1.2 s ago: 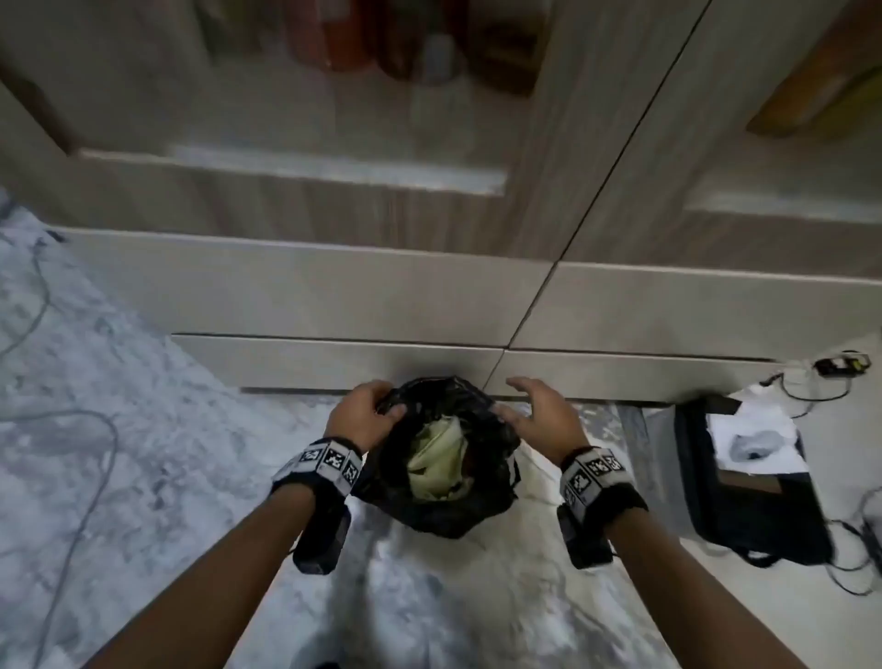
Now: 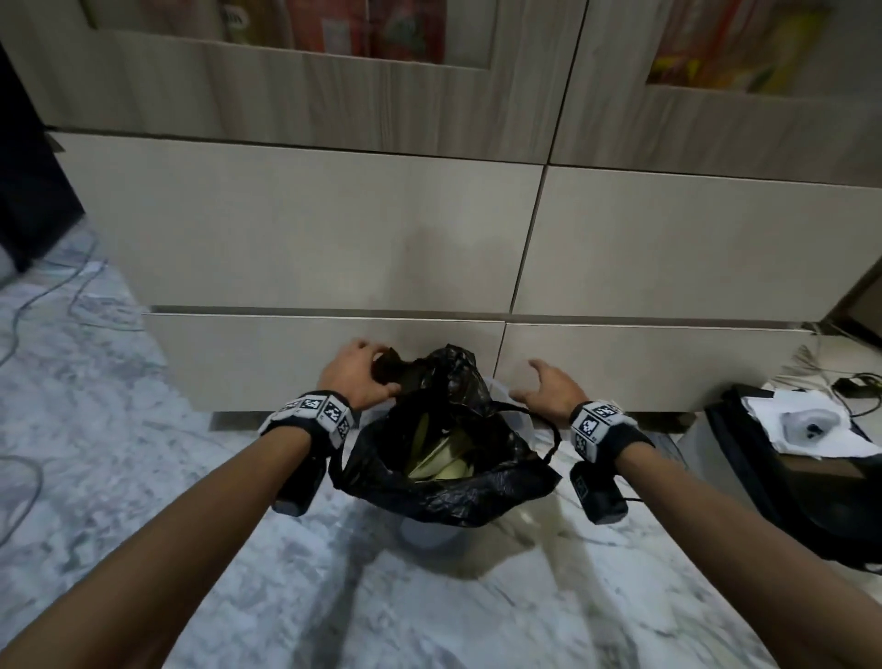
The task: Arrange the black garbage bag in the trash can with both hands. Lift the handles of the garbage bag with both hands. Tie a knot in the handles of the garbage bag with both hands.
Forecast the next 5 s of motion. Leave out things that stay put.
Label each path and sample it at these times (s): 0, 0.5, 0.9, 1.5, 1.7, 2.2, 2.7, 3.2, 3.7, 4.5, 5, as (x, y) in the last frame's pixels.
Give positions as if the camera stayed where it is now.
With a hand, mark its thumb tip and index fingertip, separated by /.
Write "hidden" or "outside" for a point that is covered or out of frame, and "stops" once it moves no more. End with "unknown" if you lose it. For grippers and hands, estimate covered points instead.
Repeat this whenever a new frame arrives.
black plastic garbage bag: (444, 444) (449, 430) (445, 404) (442, 419) (442, 416) (441, 417) (445, 420) (446, 425) (442, 426) (444, 422) (441, 437)
left hand: (402, 387)/(388, 352) (372, 346)/(372, 354) (411, 240)/(417, 248) (464, 278)/(470, 266) (465, 282)/(468, 259) (364, 290)/(369, 278) (394, 289)/(407, 283) (429, 275)/(426, 276) (386, 279)/(404, 276) (442, 298)/(448, 290) (397, 346)/(389, 353)
right hand: (512, 390)/(528, 363) (527, 340)/(531, 349) (517, 255)/(503, 256) (455, 256)/(448, 279) (466, 259)/(468, 267) (565, 305)/(566, 312) (543, 273)/(538, 276) (501, 277)/(495, 281) (559, 294)/(551, 269) (470, 304)/(469, 290) (533, 351)/(537, 358)

